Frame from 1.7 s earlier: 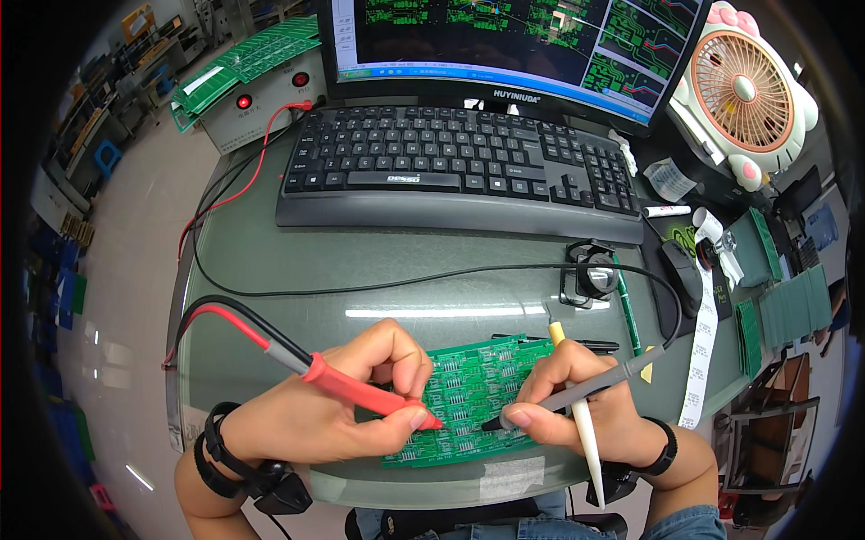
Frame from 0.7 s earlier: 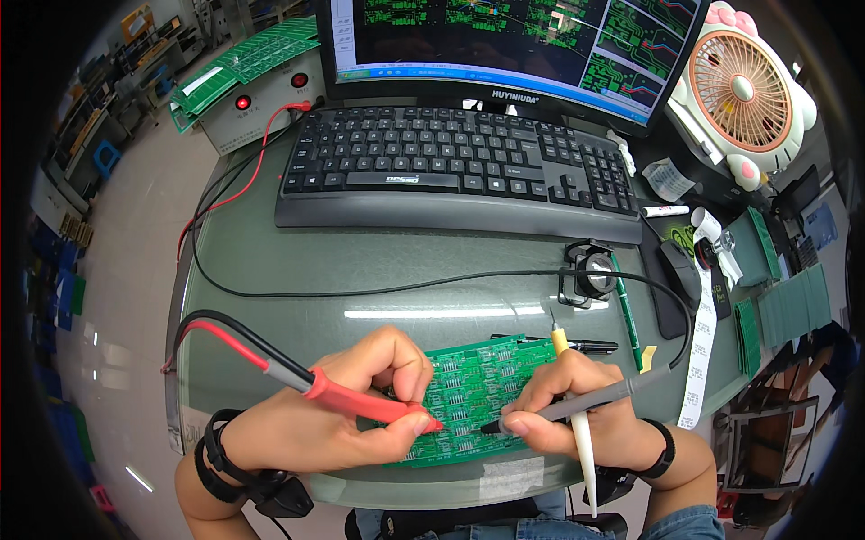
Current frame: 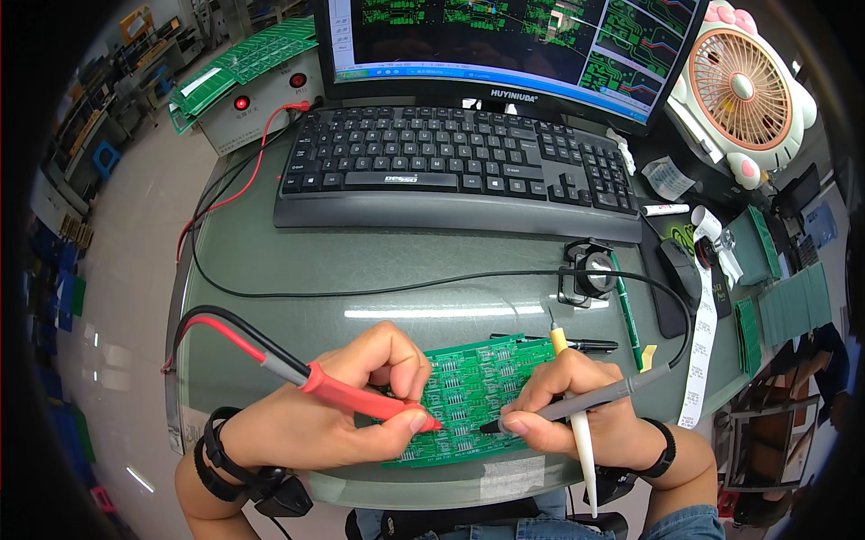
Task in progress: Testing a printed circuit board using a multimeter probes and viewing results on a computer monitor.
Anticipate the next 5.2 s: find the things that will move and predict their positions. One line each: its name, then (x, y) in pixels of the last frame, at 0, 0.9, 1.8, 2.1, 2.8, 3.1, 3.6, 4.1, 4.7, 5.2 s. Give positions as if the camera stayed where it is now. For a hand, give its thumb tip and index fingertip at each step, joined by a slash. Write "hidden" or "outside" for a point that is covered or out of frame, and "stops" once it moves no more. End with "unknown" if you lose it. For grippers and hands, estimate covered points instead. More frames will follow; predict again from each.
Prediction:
red test probe: (365, 401) (368, 415) (364, 410) (364, 404) (364, 408) (363, 409) (364, 403) (363, 404) (364, 402) (331, 374)
grey test probe: (568, 406) (569, 409) (568, 407) (567, 406) (569, 399) (567, 402) (568, 402) (567, 398) (566, 392) (284, 303)
white-handled craft knife: (578, 416) (578, 418) (577, 417) (577, 417) (580, 413) (579, 415) (580, 415) (578, 413) (575, 410) (655, 310)
left hand: (425, 430)/(398, 390) (424, 440)/(398, 403) (425, 434)/(396, 396) (425, 433)/(397, 395) (423, 435)/(396, 395) (423, 436)/(396, 396) (420, 430)/(395, 392) (424, 432)/(395, 394) (425, 433)/(405, 394) (391, 393)/(394, 365)

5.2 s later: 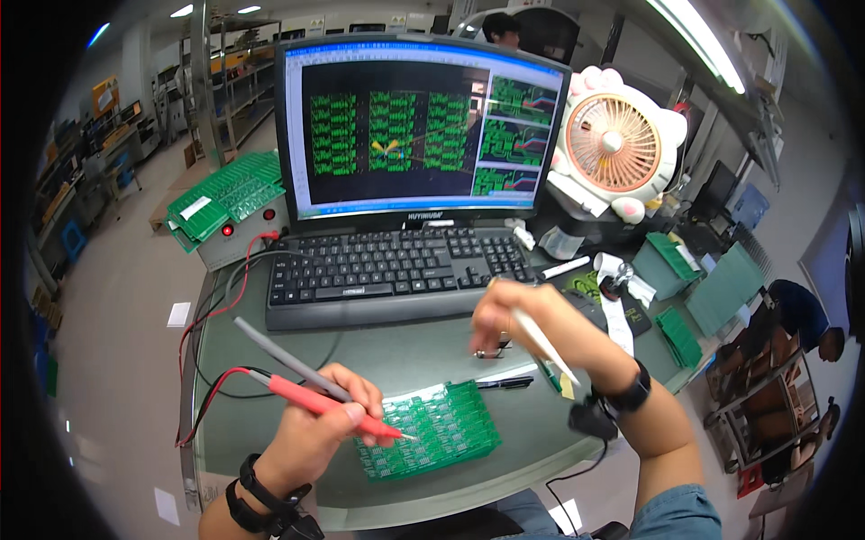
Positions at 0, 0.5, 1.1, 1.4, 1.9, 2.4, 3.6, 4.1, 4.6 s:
red test probe: (333, 410) (308, 390) (322, 405) (294, 395) (340, 409) (229, 385) (360, 479) (335, 460) (335, 460)
grey test probe: (300, 369) (267, 356) (302, 378) (298, 379) (431, 431) (263, 371) hidden (384, 434) (384, 434)
white-handled craft knife: (541, 343) (505, 336) (469, 425) (506, 407) (529, 429) (702, 323) (668, 420) (674, 398) (662, 398)
green circuit board: (426, 431) (426, 431) (423, 429) (421, 413) (508, 397) (704, 314) (686, 338) stops
left hand: (370, 416)/(370, 403) (331, 380)/(337, 372) (329, 389)/(374, 413) (317, 379)/(350, 415) (368, 400)/(417, 414) (255, 369)/(251, 384) (431, 449)/(405, 469) (619, 430)/(620, 394) (617, 441)/(618, 402)
right hand: (484, 326)/(487, 328) (481, 336)/(487, 316) (468, 454)/(445, 404) (477, 446)/(489, 379) (498, 500)/(493, 371) (683, 325)/(702, 314) (651, 417)/(638, 406) (651, 394)/(647, 388) (641, 395)/(641, 392)

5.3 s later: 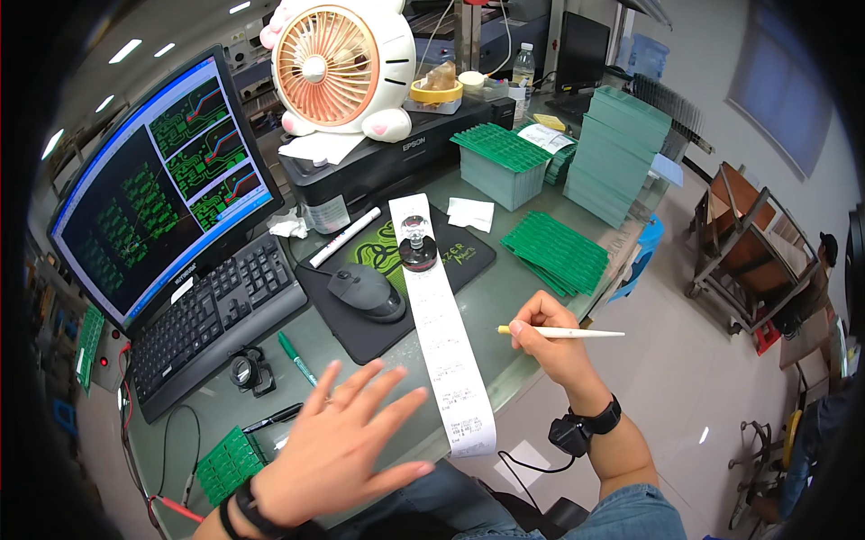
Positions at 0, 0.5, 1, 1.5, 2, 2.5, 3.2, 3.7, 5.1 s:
red test probe: (181, 510) (189, 517) (182, 534) (164, 530) (146, 525) (121, 511) (171, 487) (166, 497) (122, 470)
grey test probe: (189, 486) (189, 486) (189, 486) (189, 486) (189, 486) (189, 486) (191, 495) (167, 505) (107, 461)
white-handled craft knife: (560, 332) (565, 339) (565, 338) (566, 339) (562, 339) (564, 340) (569, 325) (569, 321) (296, 254)
left hand: (426, 470)/(414, 400) (161, 498)/(153, 490) (149, 502)/(131, 485) unknown
right hand: (517, 327)/(527, 329) (520, 332)/(529, 334) (521, 332)/(529, 332) (524, 331)/(530, 331) (519, 328)/(527, 331) (517, 331)/(525, 333) (528, 314)/(535, 317) (484, 308)/(502, 310) (278, 254)/(278, 248)

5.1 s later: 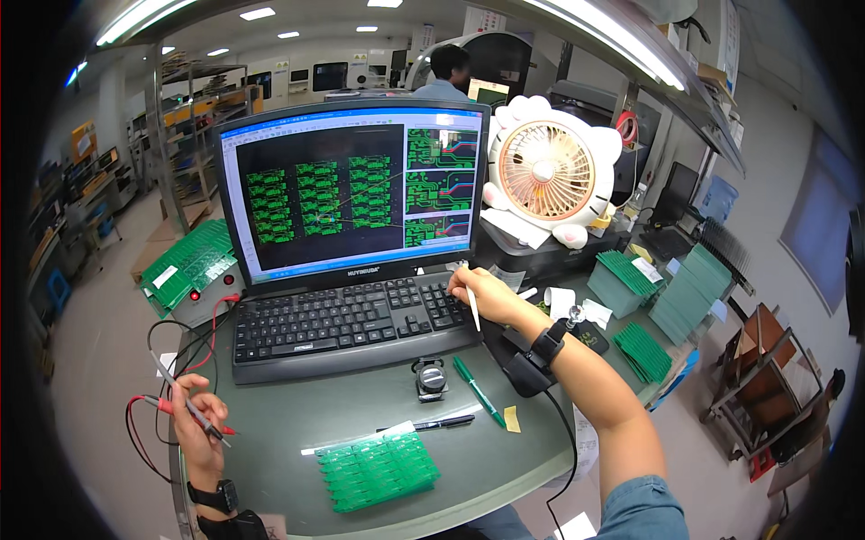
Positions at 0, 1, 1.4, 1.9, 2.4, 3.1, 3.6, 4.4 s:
white-handled craft knife: (472, 300) (468, 299) (454, 303) (487, 296) (451, 358) (632, 314) (615, 316) (539, 303)
left hand: (172, 384)/(200, 384) (188, 380)/(204, 392) (190, 379)/(208, 390) (194, 380)/(212, 390) stops
right hand: (456, 294)/(456, 289) (452, 285)/(457, 283) (438, 291)/(441, 289) (472, 289)/(479, 293) (422, 350)/(431, 340) (596, 295)/(591, 302) (579, 297)/(576, 301) (501, 285)/(502, 291)

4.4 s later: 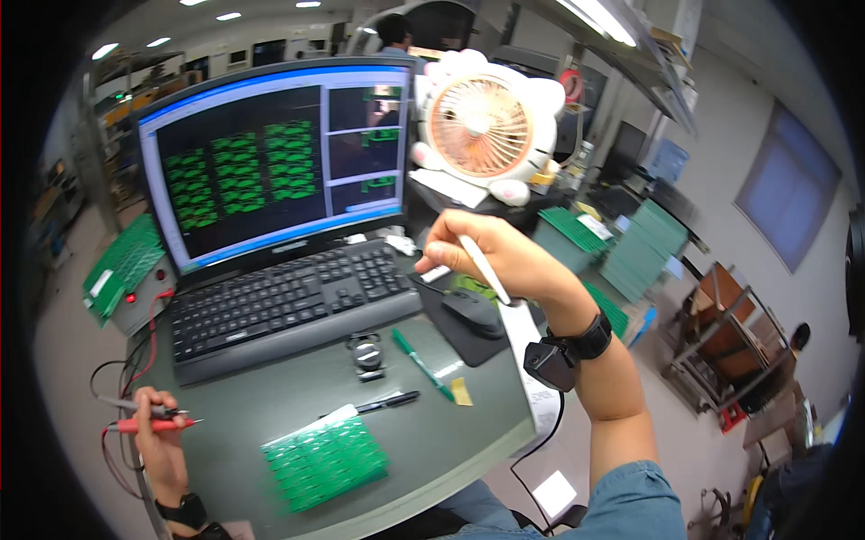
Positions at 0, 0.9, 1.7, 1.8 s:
white-handled craft knife: (481, 265) (409, 290) (388, 268) (387, 270)
right hand: (436, 246)/(438, 254) (382, 282)/(388, 280) (373, 265)/(378, 262) (373, 262)/(378, 258)

